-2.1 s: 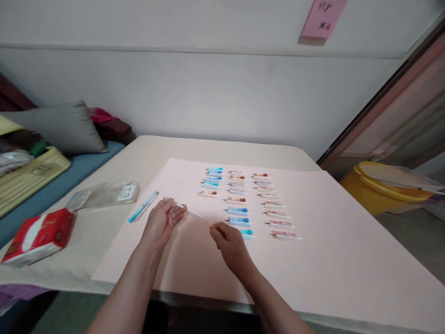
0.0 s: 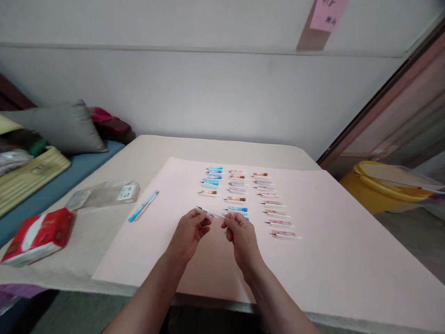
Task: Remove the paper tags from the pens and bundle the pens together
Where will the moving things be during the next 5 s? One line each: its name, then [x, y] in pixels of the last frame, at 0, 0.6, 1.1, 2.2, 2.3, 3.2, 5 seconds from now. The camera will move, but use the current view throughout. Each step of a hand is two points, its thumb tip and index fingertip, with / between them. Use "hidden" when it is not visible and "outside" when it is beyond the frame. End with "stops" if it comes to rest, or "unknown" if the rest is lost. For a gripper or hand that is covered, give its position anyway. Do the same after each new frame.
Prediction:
pale pink pen: [210, 213] [208, 216] [209, 218] [214, 226] [214, 226] [212, 206] [207, 201]
left hand: [206, 212]/[207, 215] [207, 214]/[206, 216] [209, 215]/[208, 217] [219, 223]/[218, 225] [219, 223]/[217, 226] [208, 201]/[206, 203] unknown
right hand: [226, 220]/[228, 223] [219, 221]/[220, 225] [216, 223]/[219, 226] [217, 226]/[214, 230] [218, 227]/[215, 231] [251, 205]/[247, 205] [253, 206]/[248, 206]

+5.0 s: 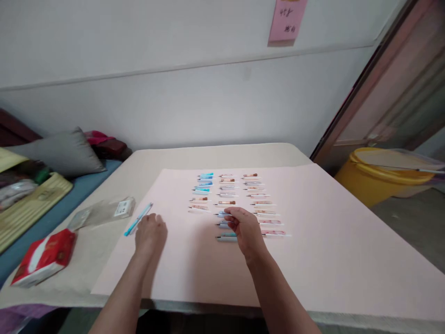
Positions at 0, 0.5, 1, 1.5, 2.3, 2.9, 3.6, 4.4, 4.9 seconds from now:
pale lavender pen: [144, 215] [145, 213] [186, 208] [207, 226] [192, 225] stops
right hand: [231, 210]/[228, 210] [220, 214]/[218, 215] [212, 217]/[209, 221] [204, 223]/[203, 228] [191, 228]/[192, 238] [192, 230]/[192, 240] [191, 233]/[193, 239] [195, 233]/[196, 243] [196, 228]/[196, 239]

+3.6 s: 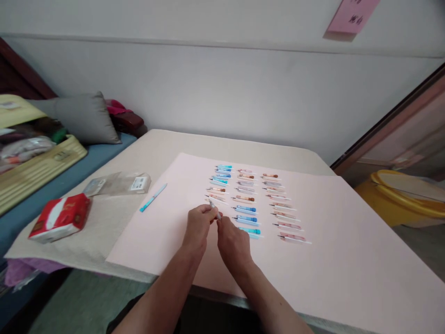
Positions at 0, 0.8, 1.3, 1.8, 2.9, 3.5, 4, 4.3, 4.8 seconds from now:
pale lavender pen: [217, 212] [225, 213] [226, 213] [227, 213] [226, 212] stops
left hand: [220, 208]/[221, 211] [223, 205]/[221, 212] [221, 205]/[225, 205] [221, 206]/[225, 205] [223, 207]/[224, 210] [221, 206]/[222, 206] [219, 205]/[222, 202] [220, 206]/[222, 204] [216, 202]/[217, 204]
right hand: [218, 222]/[218, 228] [224, 223]/[223, 232] [227, 218]/[225, 229] [227, 218]/[226, 228] [227, 218]/[225, 228] stops

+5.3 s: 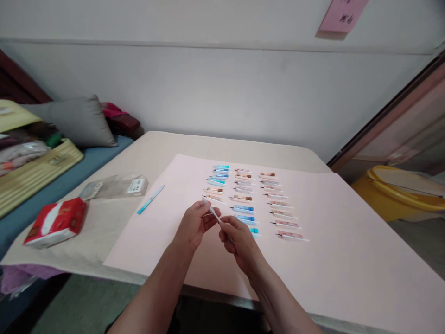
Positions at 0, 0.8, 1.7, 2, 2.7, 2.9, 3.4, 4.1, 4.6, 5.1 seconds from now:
pale lavender pen: [214, 212] [203, 207] [214, 214] [212, 212] [198, 203] [201, 205] [218, 212] [221, 218] [220, 218] [217, 216]
left hand: [211, 203]/[211, 204] [195, 199]/[193, 200] [208, 202]/[206, 204] [207, 202]/[205, 204] [191, 198]/[190, 199] [197, 200]/[196, 200] [218, 210]/[216, 210] [221, 212]/[218, 214] [225, 214]/[222, 216] [216, 209]/[212, 212]
right hand: [221, 223]/[220, 225] [232, 217]/[234, 217] [228, 214]/[225, 217] [223, 218]/[227, 221] [229, 217]/[234, 217] [230, 217]/[235, 217] [229, 217]/[234, 217] [227, 217]/[227, 218] [223, 220]/[218, 218] [231, 213]/[230, 207]

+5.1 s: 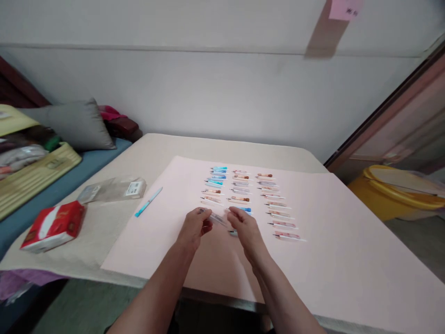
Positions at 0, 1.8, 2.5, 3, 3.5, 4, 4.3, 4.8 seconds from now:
light blue pen: [149, 202] [149, 202] [149, 202] [149, 202] [152, 201] [232, 214] [238, 221] [224, 231]
right hand: [228, 214]/[227, 208] [245, 208]/[242, 207] [244, 208]/[241, 207] [243, 209]/[240, 208] [240, 211]/[237, 211] [233, 213]/[229, 211] [235, 213]/[233, 214] [220, 220]/[218, 227]

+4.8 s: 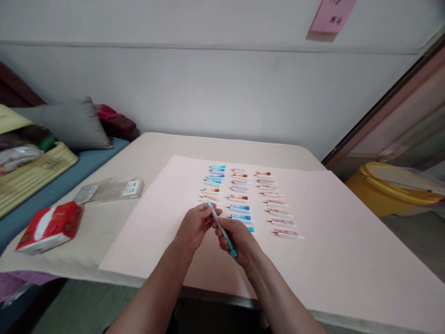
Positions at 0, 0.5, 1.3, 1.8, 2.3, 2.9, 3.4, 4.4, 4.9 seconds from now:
light blue pen: [222, 229] [220, 230] [220, 224] [220, 224] [216, 221] [211, 215] [209, 209] [218, 212] [217, 215]
left hand: [214, 207]/[216, 207] [214, 207]/[214, 212] [213, 204]/[215, 207] [211, 203]/[215, 203] [205, 201]/[205, 205] [196, 201]/[196, 203] [192, 201]/[191, 202] [211, 206]/[210, 202] [207, 203]/[206, 206]
right hand: [218, 218]/[216, 225] [214, 221]/[214, 231] [218, 220]/[217, 228] [219, 219]/[217, 227] [218, 221]/[217, 228] [222, 218]/[221, 225] [233, 215]/[240, 226] [230, 216]/[234, 223] [226, 219]/[231, 226]

